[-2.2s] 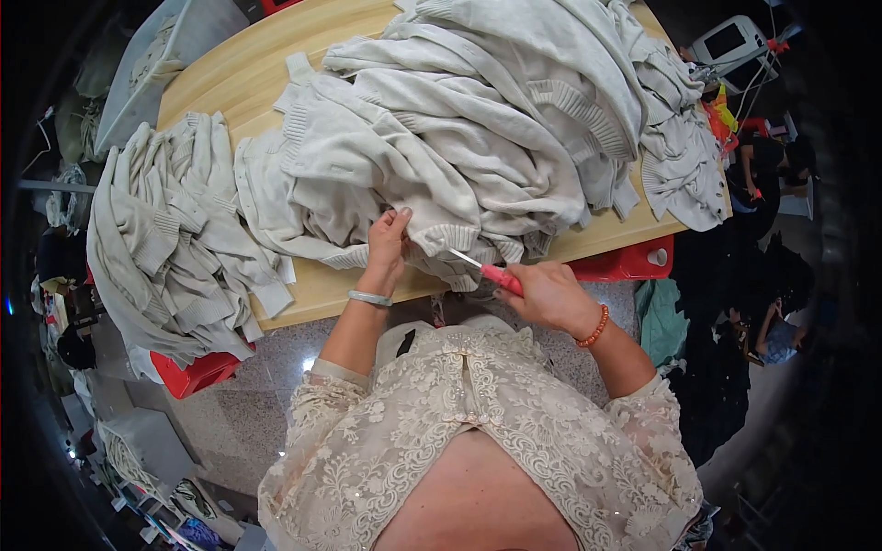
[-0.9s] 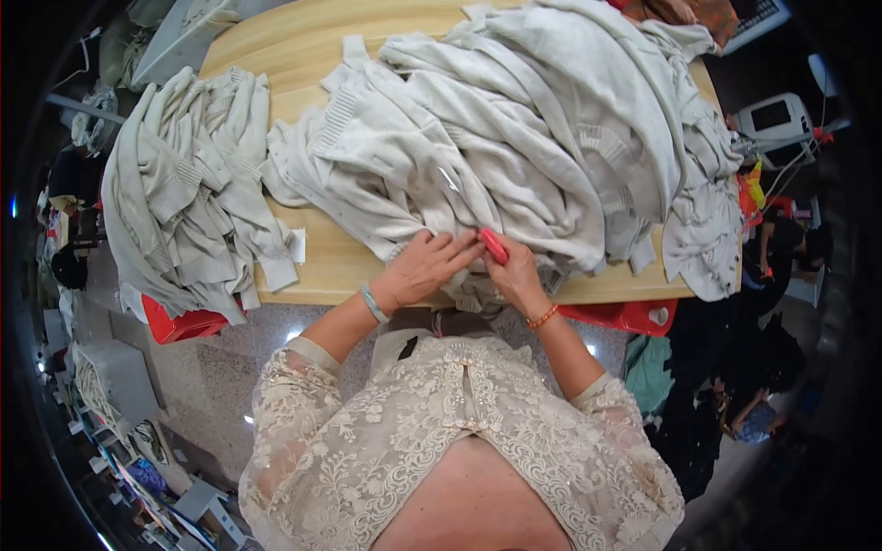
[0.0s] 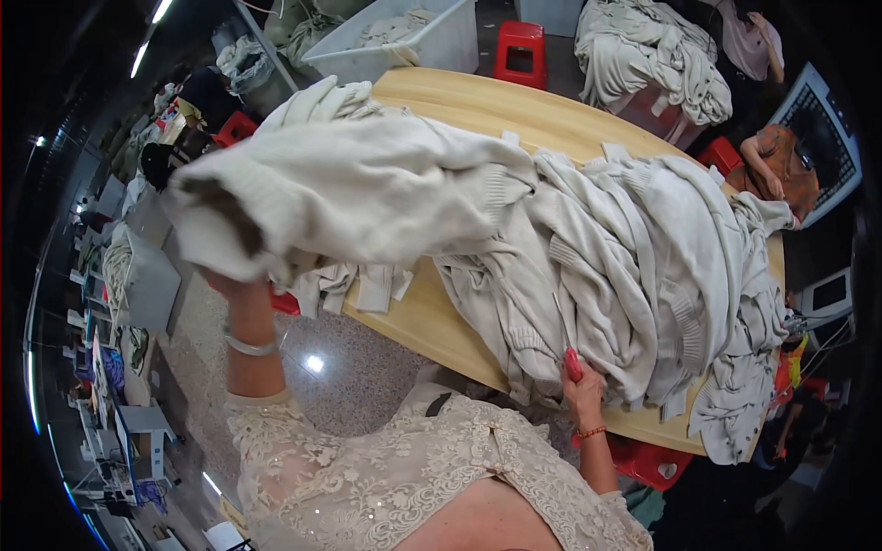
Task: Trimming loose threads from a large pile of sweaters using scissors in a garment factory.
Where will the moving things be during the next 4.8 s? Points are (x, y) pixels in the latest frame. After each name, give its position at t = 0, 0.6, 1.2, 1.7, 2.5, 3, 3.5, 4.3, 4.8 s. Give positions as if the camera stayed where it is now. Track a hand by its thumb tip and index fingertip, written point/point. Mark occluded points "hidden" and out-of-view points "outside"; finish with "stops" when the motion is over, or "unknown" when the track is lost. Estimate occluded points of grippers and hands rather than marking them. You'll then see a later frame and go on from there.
red air blow gun with metal nozzle: (572, 362) (570, 372) (566, 352) (538, 321) (561, 382) (524, 347) (488, 267) (517, 318) (503, 336)
light grey knit cardigan: (351, 186) (217, 118) (302, 137) stops
light grey knit cardigan: (503, 296) (503, 296) (509, 287) (504, 265) (522, 278) (546, 280) (566, 283) (556, 292) (537, 292)
left hand: (219, 224)/(201, 203) (190, 21)/(190, 14) (445, 238)/(473, 209) (476, 158)/(484, 156) (493, 322)/(503, 294) (483, 273)/(483, 245) (466, 249)/(456, 230) (468, 244)/(468, 246) (453, 251)/(445, 245)
right hand: (564, 367)/(571, 372) (565, 374)/(571, 381) (550, 368)/(575, 358) (538, 347)/(547, 338) (564, 406)/(574, 388) (530, 364)/(540, 346) (492, 281)/(501, 276) (520, 329)/(527, 321) (509, 353)/(514, 337)

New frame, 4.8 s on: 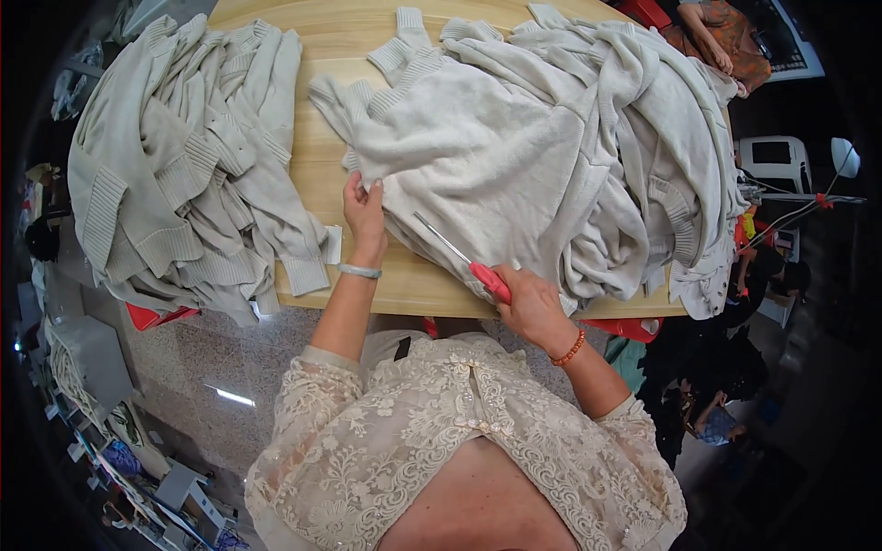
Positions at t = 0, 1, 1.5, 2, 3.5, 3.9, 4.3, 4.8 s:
red air blow gun with metal nozzle: (485, 277) (495, 282) (510, 292) (526, 326) (518, 249) (499, 247) (474, 200) (434, 223)
light grey knit cardigan: (469, 172) (467, 175) (466, 174) (466, 181) (441, 216) (433, 209) (441, 186) (292, 305)
left hand: (376, 179)/(361, 171) (401, 199)/(402, 195) (414, 220)/(423, 218) (441, 256)/(443, 247) (221, 449)/(215, 395) (174, 195)/(187, 142) (457, 278)/(454, 232) (277, 328)/(257, 244)
right hand: (499, 296)/(498, 276) (502, 302)/(510, 291) (522, 309)/(518, 288) (533, 344)/(537, 332) (498, 302)/(525, 260) (497, 296)/(500, 269) (467, 247)/(470, 227) (409, 300)/(442, 240)

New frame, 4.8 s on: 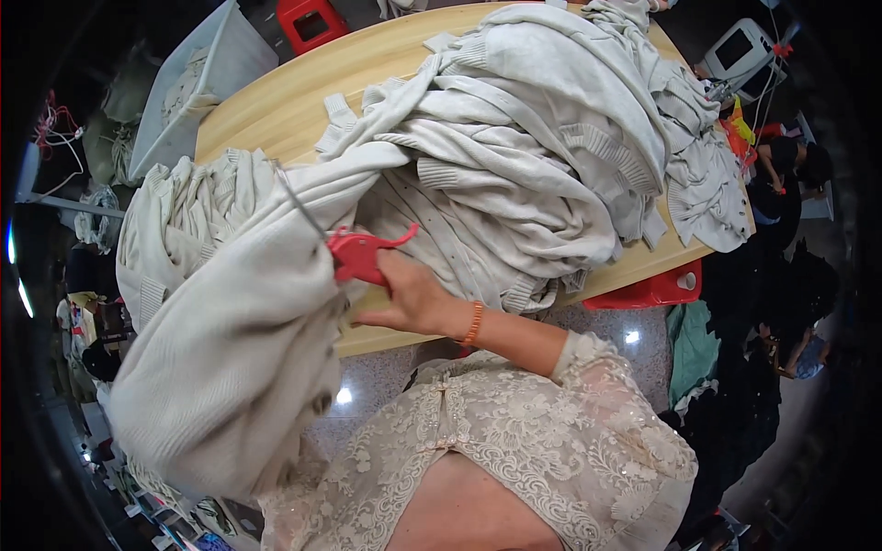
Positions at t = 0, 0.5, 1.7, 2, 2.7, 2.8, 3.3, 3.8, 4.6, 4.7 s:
red air blow gun with metal nozzle: (356, 255) (489, 212) (480, 273) (470, 276) (452, 261) (454, 258) (456, 264) (497, 305) (514, 316) (516, 316)
light grey knit cardigan: (248, 324) (260, 306) (432, 205) (435, 203) (428, 204) (431, 202) (436, 209) (431, 211) (417, 218) (419, 218)
left hand: (235, 334)/(225, 293) (176, 217)/(199, 183) (421, 277)/(425, 265) (389, 216)/(363, 203) (366, 204)/(370, 204) (380, 213)/(384, 212) (406, 243)/(409, 238) (428, 286)/(425, 270) (447, 311)/(438, 302) (447, 312)/(440, 304)
right hand: (358, 319)/(368, 266) (465, 280)/(463, 226) (496, 285)/(494, 263) (489, 287)/(484, 267) (460, 279)/(466, 266) (461, 272)/(465, 259) (462, 280)/(470, 268) (510, 314)/(506, 300) (524, 326)/(523, 311) (525, 327)/(525, 312)

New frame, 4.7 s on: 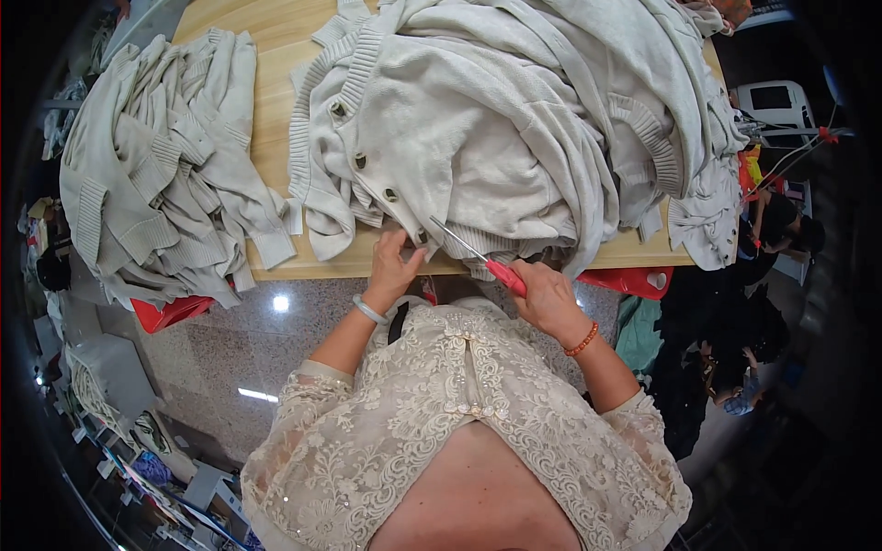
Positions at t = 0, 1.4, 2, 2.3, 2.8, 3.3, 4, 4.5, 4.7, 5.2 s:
red air blow gun with metal nozzle: (502, 274) (517, 264) (531, 284) (526, 281) (516, 252) (504, 216) (485, 231) (486, 233) (513, 238) (499, 221)
light grey knit cardigan: (413, 138) (440, 135) (442, 131) (436, 139) (412, 157) (409, 140) (451, 126) (449, 145) (439, 155) (120, 472)
left hand: (421, 248)/(414, 238) (409, 205)/(432, 198) (427, 210)/(433, 203) (429, 241)/(435, 222) (427, 292)/(428, 287) (308, 131)/(301, 123) (383, 95)/(346, 55) (381, 85)/(361, 76) (365, 100)/(353, 90) (73, 306)/(33, 308)
right hand: (510, 288)/(513, 272) (525, 279)/(528, 265) (532, 308)/(542, 296) (530, 300)/(540, 290) (526, 268)/(521, 247) (495, 224)/(509, 229) (487, 250)/(493, 233) (487, 251)/(496, 238) (512, 253)/(512, 239) (489, 231)/(500, 235)

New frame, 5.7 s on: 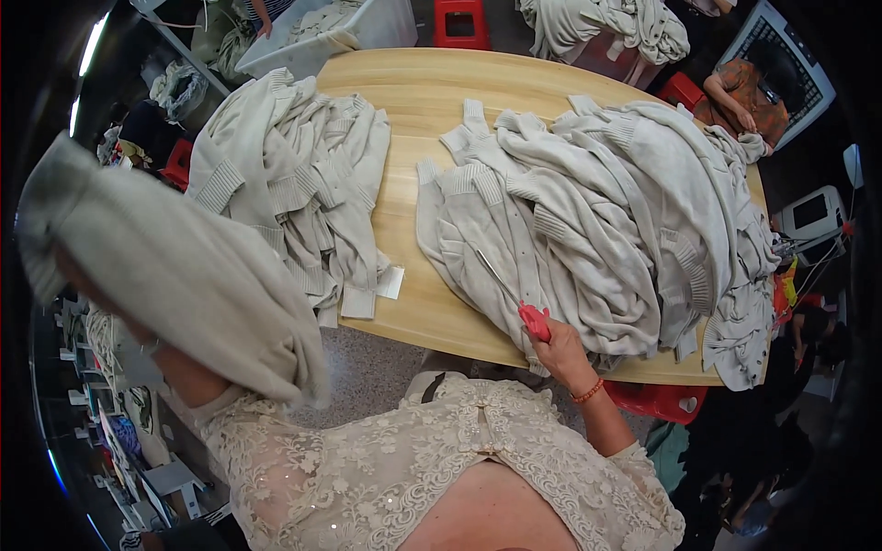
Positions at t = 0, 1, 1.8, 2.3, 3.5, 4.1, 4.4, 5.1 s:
red air blow gun with metal nozzle: (533, 321) (555, 353) (524, 376) (572, 360) (550, 282) (553, 294) (559, 328) (561, 351)
light grey knit cardigan: (179, 269) (379, 196) stops
light grey knit cardigan: (482, 255) (489, 250) (507, 270) (511, 272) (499, 261) (502, 264) (493, 249) (500, 258)
left hand: (185, 140)/(148, 130) (494, 260)/(515, 249) (443, 218)/(450, 218) (503, 208)/(513, 179) (511, 217)/(507, 183) (521, 251)/(520, 218) (521, 259)/(524, 241) (531, 291)/(532, 277)
right hand: (532, 334)/(538, 333) (561, 366)/(566, 356) (534, 392)/(539, 382) (577, 378)/(585, 368) (554, 299)/(561, 290) (553, 308)/(564, 305) (563, 344)/(571, 338) (564, 365)/(570, 358)

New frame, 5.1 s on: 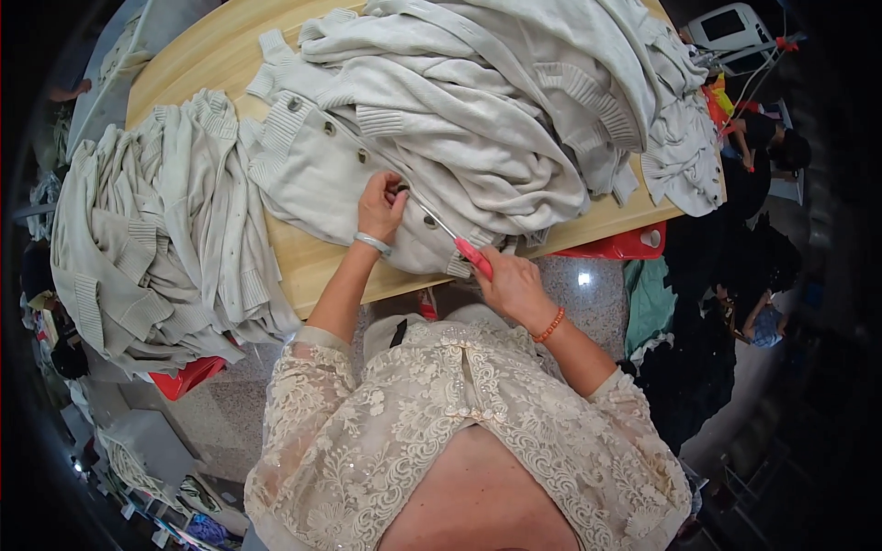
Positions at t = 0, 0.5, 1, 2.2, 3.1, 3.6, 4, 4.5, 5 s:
red air blow gun with metal nozzle: (470, 255) (503, 294) (528, 312) (444, 203) (435, 222) (409, 240) (457, 268) (516, 252) (491, 279)
light grey knit cardigan: (351, 186) (361, 202) (356, 205) (311, 203) (257, 172) (272, 218) (291, 211) (320, 201) (329, 198)
left hand: (409, 199)/(403, 184) (440, 223)/(432, 208) (450, 265)/(463, 236) (290, 272)/(265, 252) (212, 267)/(212, 257) (370, 240)/(366, 224) (371, 187)/(333, 181) (243, 139)/(261, 123) (296, 133)/(309, 136)
right hand: (480, 270)/(484, 258) (515, 309)/(520, 300) (542, 323)/(547, 316) (445, 223)/(455, 216) (432, 239)/(438, 236) (422, 261)/(417, 240) (475, 273)/(461, 255) (516, 260)/(509, 245) (515, 295)/(514, 273)

